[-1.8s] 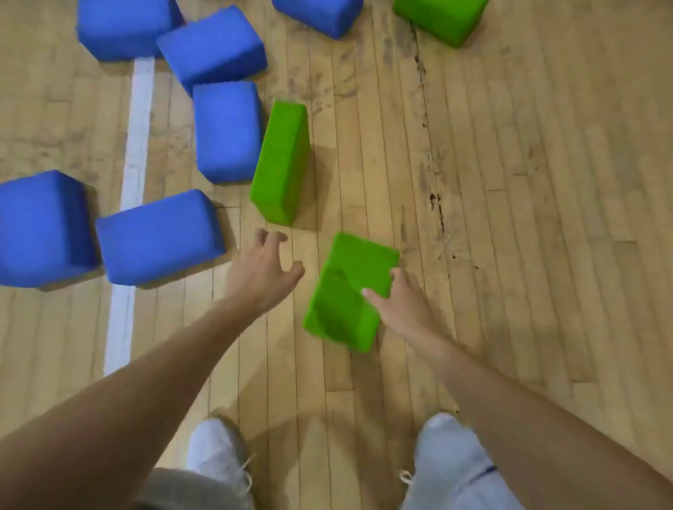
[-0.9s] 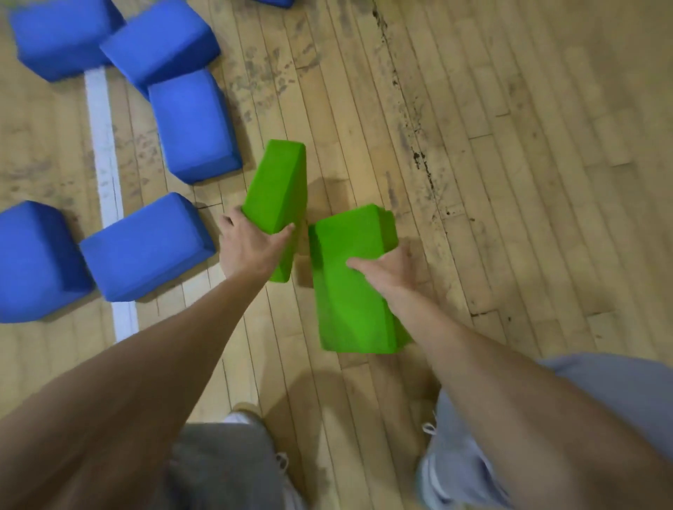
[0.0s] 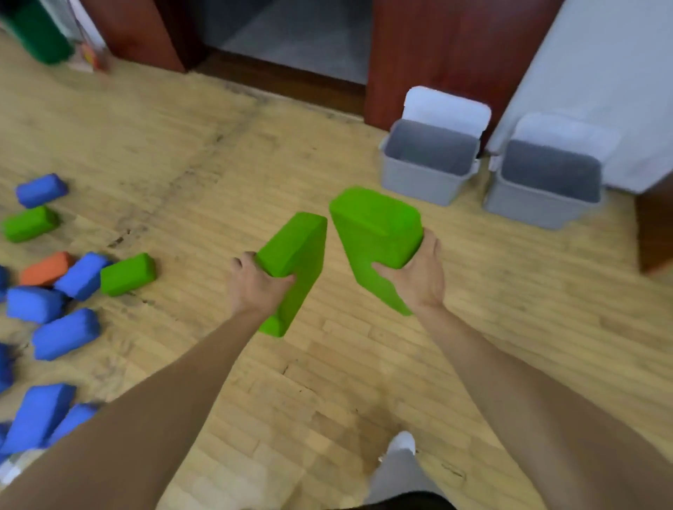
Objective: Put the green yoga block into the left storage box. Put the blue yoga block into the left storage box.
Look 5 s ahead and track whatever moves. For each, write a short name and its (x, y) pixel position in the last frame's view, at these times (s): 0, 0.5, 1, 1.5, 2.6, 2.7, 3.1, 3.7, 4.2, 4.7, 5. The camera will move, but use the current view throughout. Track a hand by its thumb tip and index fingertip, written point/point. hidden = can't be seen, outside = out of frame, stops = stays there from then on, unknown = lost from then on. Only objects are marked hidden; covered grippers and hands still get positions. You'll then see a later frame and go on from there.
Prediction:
green yoga block: (376, 242) (512, 190) (504, 83) (485, 80) (432, 136) (432, 136) (432, 136) hidden hidden hidden hidden
green yoga block: (294, 265) (442, 176) (448, 75) (447, 75) (402, 158) (402, 158) (402, 158) hidden hidden hidden hidden
left hand: (296, 276)/(255, 257) (449, 174)/(416, 160) (455, 62)/(432, 56) (457, 55)/(441, 49) (424, 99)/(422, 103) (424, 77)/(423, 83) (383, 72)/(385, 76) (291, 228)/(296, 233) (157, 289)/(167, 290) (24, 416)/(30, 416) outside
right hand: (371, 268)/(416, 235) (507, 200)/(546, 179) (498, 89)/(528, 76) (481, 77)/(502, 80) (445, 112)/(444, 118) (448, 92)/(447, 98) (422, 67)/(423, 71) (313, 149)/(316, 149) (177, 208)/(182, 209) (56, 298)/(68, 298) outside

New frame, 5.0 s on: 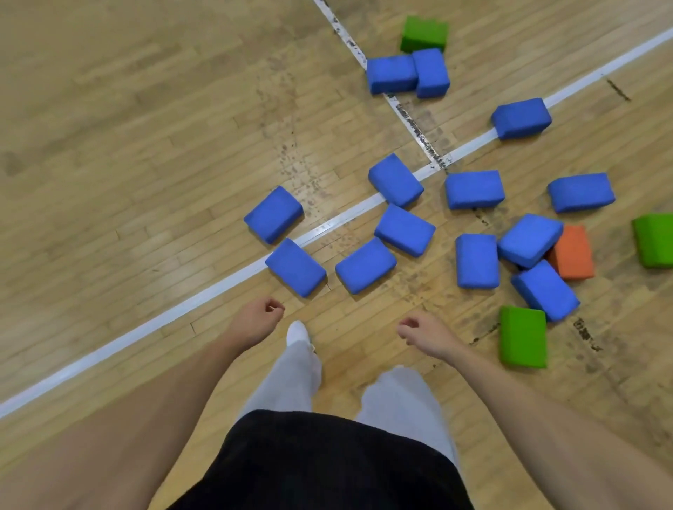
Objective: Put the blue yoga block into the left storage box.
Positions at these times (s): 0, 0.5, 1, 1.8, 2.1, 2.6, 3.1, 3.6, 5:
blue yoga block: (296, 267) (296, 267) (296, 267) (301, 297) (303, 303) (311, 293) (319, 272) (343, 331) hidden
blue yoga block: (366, 265) (366, 265) (366, 265) (365, 293) (361, 294) (353, 283) (393, 255) (495, 411) outside
left hand: (278, 308)/(285, 309) (321, 274)/(323, 272) (306, 270)/(318, 259) (319, 282)/(312, 273) (322, 288)/(320, 277) (325, 283)/(313, 271) (340, 266)/(315, 234) (379, 352)/(364, 281) unknown
right hand: (396, 330)/(396, 335) (356, 269)/(356, 267) (340, 267)/(337, 255) (343, 280)/(353, 271) (339, 284)/(348, 275) (347, 278)/(356, 258) (389, 270)/(417, 245) (459, 455)/(562, 482) unknown

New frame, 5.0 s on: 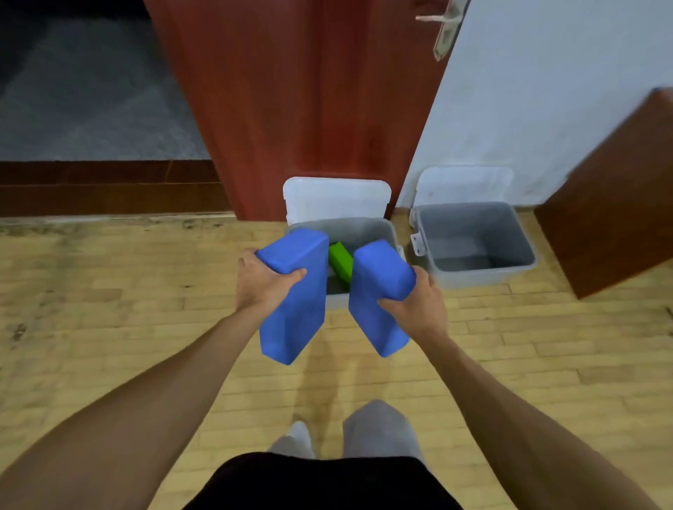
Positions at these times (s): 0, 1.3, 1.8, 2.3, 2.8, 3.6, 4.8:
blue yoga block: (294, 294) (334, 272) stops
blue yoga block: (381, 297) (380, 274) stops
left hand: (305, 265)/(266, 253) (331, 233)/(328, 235) (278, 195)/(280, 194) outside outside unknown
right hand: (382, 300)/(411, 266) (364, 233)/(363, 234) (300, 193)/(297, 197) outside outside unknown

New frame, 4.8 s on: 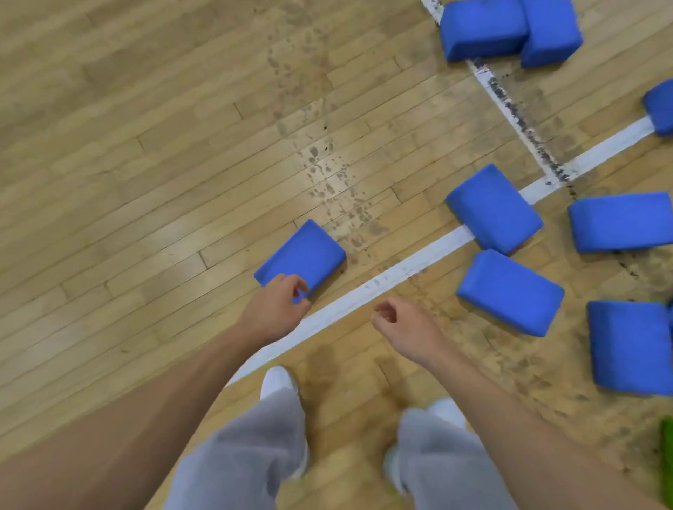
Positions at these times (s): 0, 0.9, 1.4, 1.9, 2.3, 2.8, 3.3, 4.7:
blue yoga block: (302, 259) (368, 258) (433, 258) (425, 257) outside hidden hidden hidden
blue yoga block: (511, 292) (511, 292) (511, 292) (512, 288) outside hidden hidden hidden
left hand: (304, 299)/(308, 292) (378, 253)/(354, 236) (449, 264)/(433, 239) (460, 265)/(427, 224) unknown
right hand: (371, 317)/(372, 312) (396, 251)/(392, 254) (485, 289)/(475, 295) (513, 299)/(517, 317) unknown

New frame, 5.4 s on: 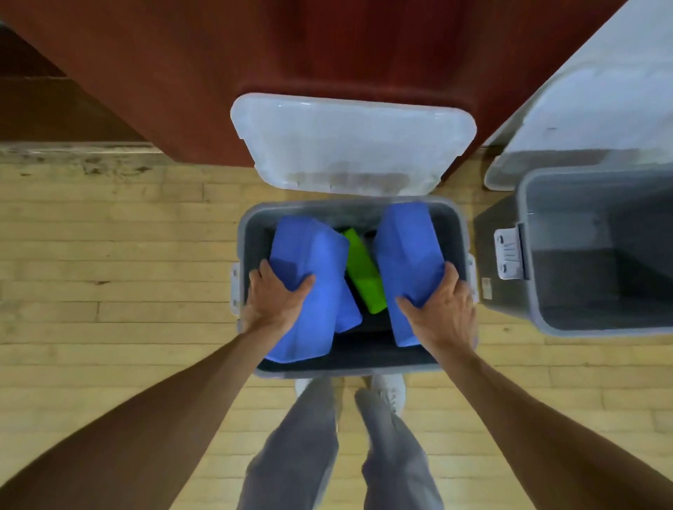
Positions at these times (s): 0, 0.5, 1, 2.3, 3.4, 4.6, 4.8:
blue yoga block: (305, 287) (276, 296) stops
blue yoga block: (410, 269) (359, 258) stops
left hand: (311, 274)/(266, 260) (248, 405)/(249, 392) unknown
right hand: (400, 298)/(447, 267) (429, 391)/(414, 371) unknown

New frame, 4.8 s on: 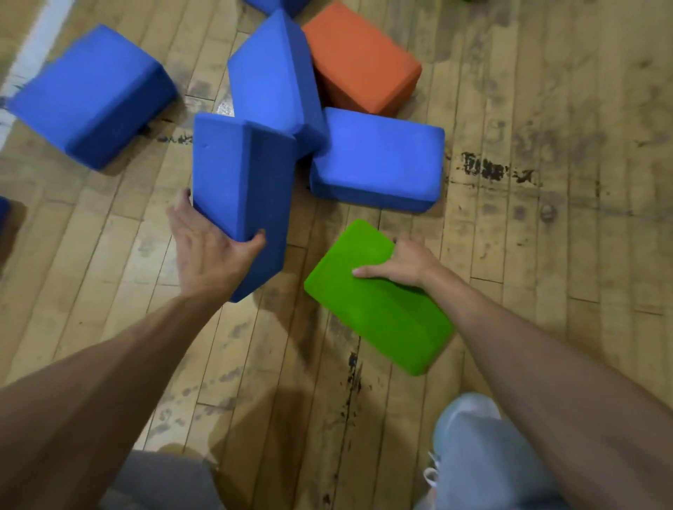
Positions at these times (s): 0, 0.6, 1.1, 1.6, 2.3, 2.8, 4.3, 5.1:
blue yoga block: (243, 200) (169, 196) hidden hidden hidden hidden hidden hidden
green yoga block: (379, 298) (366, 286) hidden hidden hidden hidden hidden hidden
left hand: (263, 229)/(195, 192) (162, 248)/(41, 131) unknown
right hand: (349, 271)/(388, 244) (322, 309)/(386, 208) unknown

